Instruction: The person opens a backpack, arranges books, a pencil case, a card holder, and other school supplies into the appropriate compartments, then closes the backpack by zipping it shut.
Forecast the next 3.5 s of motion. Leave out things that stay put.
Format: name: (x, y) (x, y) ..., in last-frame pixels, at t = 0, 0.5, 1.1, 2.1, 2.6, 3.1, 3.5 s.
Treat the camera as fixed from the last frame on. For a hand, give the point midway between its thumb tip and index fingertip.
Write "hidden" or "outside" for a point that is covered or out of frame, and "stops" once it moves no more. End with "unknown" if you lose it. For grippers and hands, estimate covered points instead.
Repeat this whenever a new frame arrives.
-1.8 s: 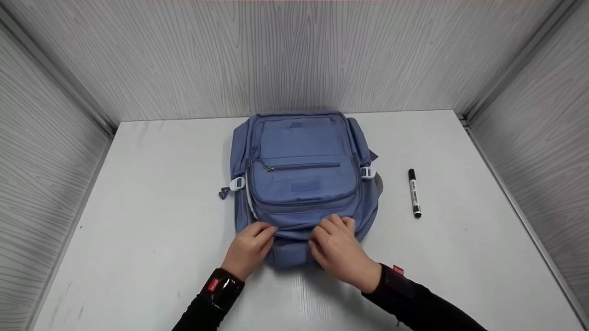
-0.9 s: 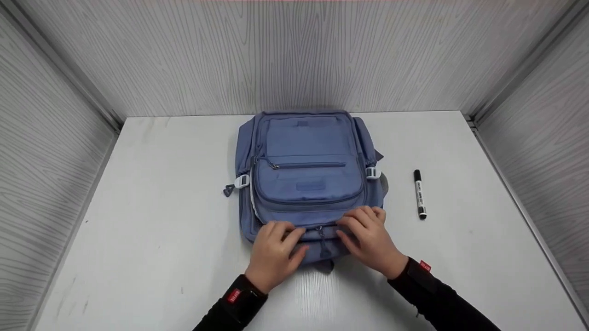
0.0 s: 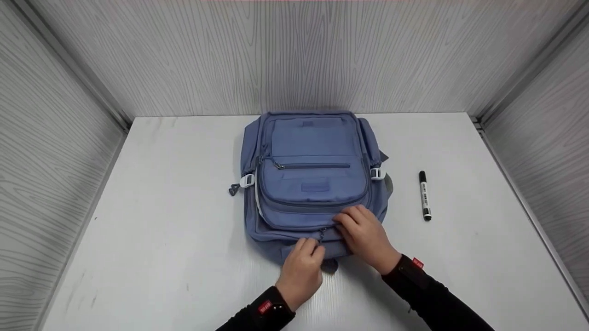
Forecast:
left hand: (313, 251) (276, 238) (234, 206) (239, 146) (236, 145) (271, 139) (291, 151)

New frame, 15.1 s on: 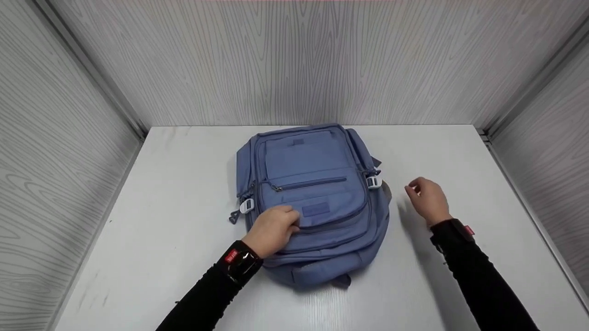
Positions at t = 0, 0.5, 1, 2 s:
black and white marker: (429, 202) (429, 202) (428, 205) (318, 196)
left hand: (295, 224) (289, 191) (275, 146) (274, 147)
right hand: (405, 183) (432, 213) (431, 225) (342, 203)

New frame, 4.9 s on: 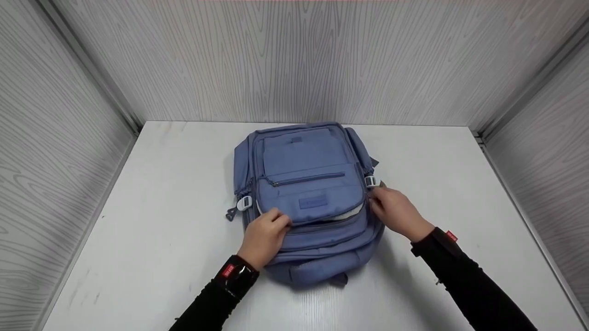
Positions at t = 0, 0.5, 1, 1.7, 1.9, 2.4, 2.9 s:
left hand: (287, 221) (287, 220) (287, 220) (310, 234) (314, 235) (283, 230) (238, 209)
right hand: (367, 197) (356, 217) (314, 230) (329, 216) stops

